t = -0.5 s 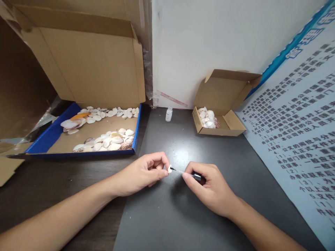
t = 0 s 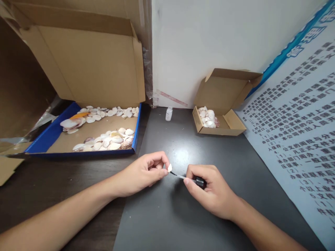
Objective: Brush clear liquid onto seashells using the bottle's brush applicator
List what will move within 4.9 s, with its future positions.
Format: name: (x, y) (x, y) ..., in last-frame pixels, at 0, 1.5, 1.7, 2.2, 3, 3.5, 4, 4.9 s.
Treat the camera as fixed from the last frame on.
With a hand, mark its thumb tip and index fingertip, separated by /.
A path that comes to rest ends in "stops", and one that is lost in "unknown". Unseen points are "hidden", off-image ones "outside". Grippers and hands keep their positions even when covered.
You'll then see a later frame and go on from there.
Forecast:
right hand: (184, 180)/(195, 190) (185, 177)/(197, 187) (186, 173)/(197, 184) (185, 185)/(199, 194) (187, 177)/(197, 190) (188, 176)/(199, 190) (188, 181)/(199, 194) (185, 178)/(196, 190)

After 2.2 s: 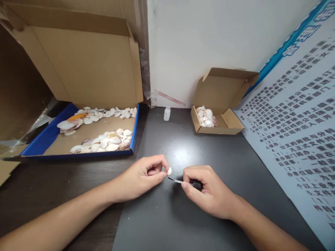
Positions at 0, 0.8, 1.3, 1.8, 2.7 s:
right hand: (184, 185)/(197, 193) (185, 177)/(195, 190) (186, 176)/(197, 189) (186, 181)/(197, 194) (183, 178)/(194, 190)

